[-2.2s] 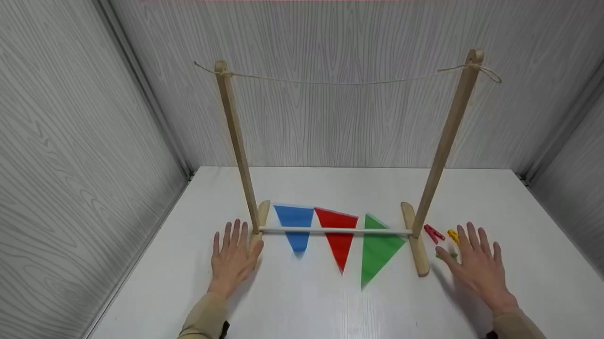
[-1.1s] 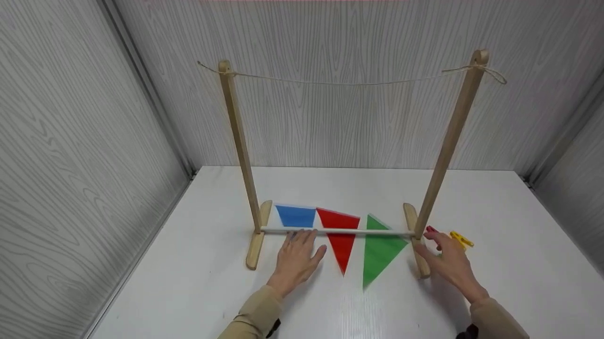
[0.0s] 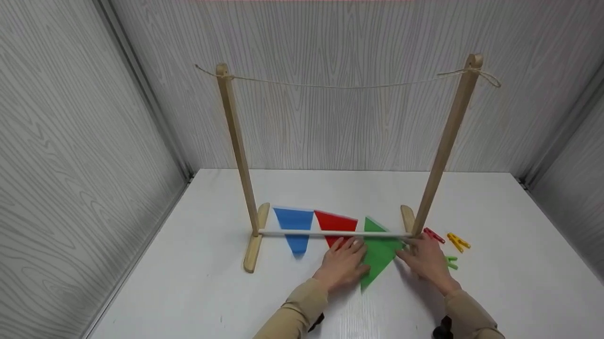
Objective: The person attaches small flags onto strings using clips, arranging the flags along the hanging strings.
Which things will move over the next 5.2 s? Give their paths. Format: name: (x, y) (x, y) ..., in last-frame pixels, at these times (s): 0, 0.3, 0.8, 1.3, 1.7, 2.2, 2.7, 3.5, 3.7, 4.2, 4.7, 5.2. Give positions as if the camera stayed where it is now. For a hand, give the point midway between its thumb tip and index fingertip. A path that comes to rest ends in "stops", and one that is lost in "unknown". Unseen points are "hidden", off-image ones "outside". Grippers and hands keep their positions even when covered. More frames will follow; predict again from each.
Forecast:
green triangular flag: (378, 250) (378, 250) (379, 255) (382, 260) (383, 262) (385, 263) (386, 267) (394, 264) (394, 263) (391, 263) (388, 262) (384, 263)
left hand: (363, 251) (364, 256) (363, 258) (365, 263) (365, 264) (365, 263) (365, 256) (356, 238) stops

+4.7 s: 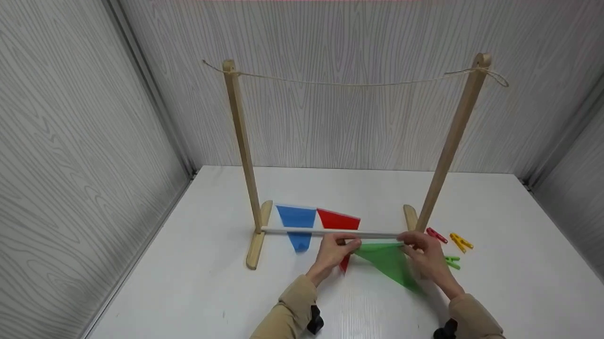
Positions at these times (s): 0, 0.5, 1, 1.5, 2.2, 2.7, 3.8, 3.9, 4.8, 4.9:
green triangular flag: (391, 261) (386, 262) (383, 257) (383, 256) (383, 257) (383, 258) (384, 251) (384, 249) (382, 230) (383, 227)
yellow clothespin: (461, 241) (461, 241) (461, 241) (461, 241) (461, 242) (459, 242) (460, 220) (460, 219) (463, 196) (464, 192)
left hand: (356, 235) (355, 233) (352, 231) (352, 230) (350, 230) (350, 230) (349, 225) (349, 224) (345, 206) (345, 202)
right hand: (396, 237) (399, 230) (442, 222) (459, 230) (462, 240) (461, 242) (462, 216) (464, 212) (470, 187) (471, 184)

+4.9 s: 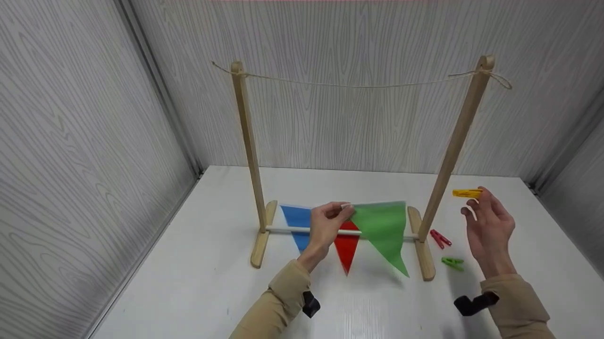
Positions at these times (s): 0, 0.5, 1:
green triangular flag: (386, 227) (389, 212) (390, 195)
yellow clothespin: (467, 193) (470, 174) (468, 156)
left hand: (349, 202) (349, 189) (351, 174)
right hand: (474, 185) (477, 167) (476, 148)

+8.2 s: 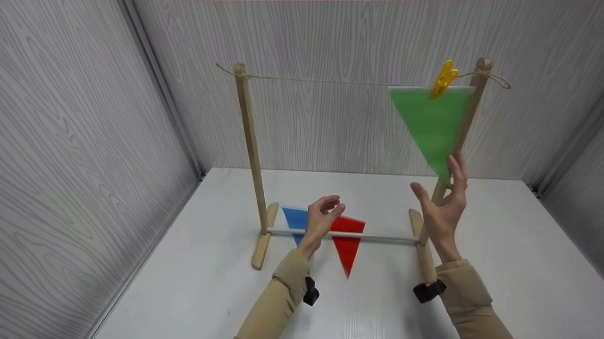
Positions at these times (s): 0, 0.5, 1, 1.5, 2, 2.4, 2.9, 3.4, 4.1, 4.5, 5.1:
red triangular flag: (346, 239) (346, 239) (346, 239) (346, 239) (346, 239) (346, 239) (349, 249) (350, 252) (353, 257) (355, 260) (357, 266)
left hand: (338, 197) (334, 215) (334, 226) (337, 235) (339, 241) (340, 244) (340, 246) (340, 248) (339, 247) stops
right hand: (426, 166) (406, 199) (376, 224) (364, 235) (360, 240) (361, 241) (360, 243) (357, 246) (360, 246) stops

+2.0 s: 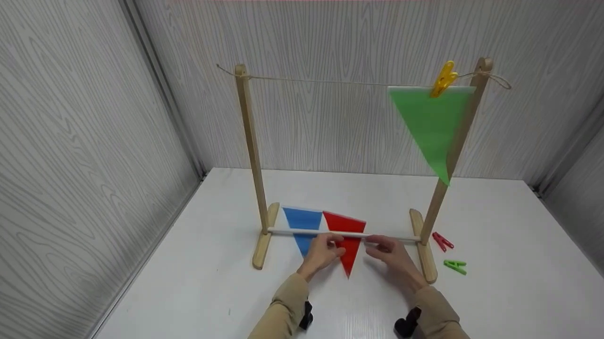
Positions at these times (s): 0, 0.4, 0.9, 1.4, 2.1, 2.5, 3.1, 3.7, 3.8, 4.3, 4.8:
red triangular flag: (346, 239) (347, 239) (349, 249) (351, 252) (353, 257) (355, 260) (357, 266) (354, 269) (354, 268) (355, 266) (360, 266)

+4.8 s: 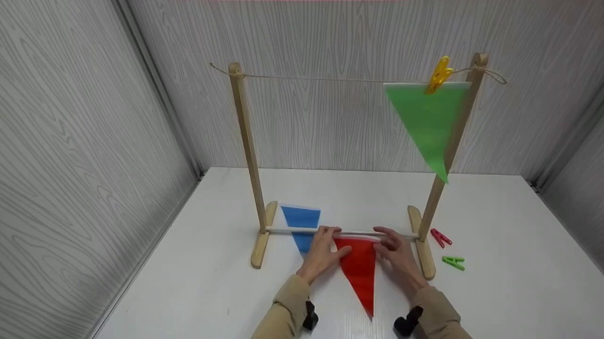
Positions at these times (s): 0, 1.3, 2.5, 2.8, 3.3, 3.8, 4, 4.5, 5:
right hand: (370, 232) (371, 227) (447, 234) (457, 235) (454, 247) (452, 255) (452, 255) (452, 256) (452, 248)

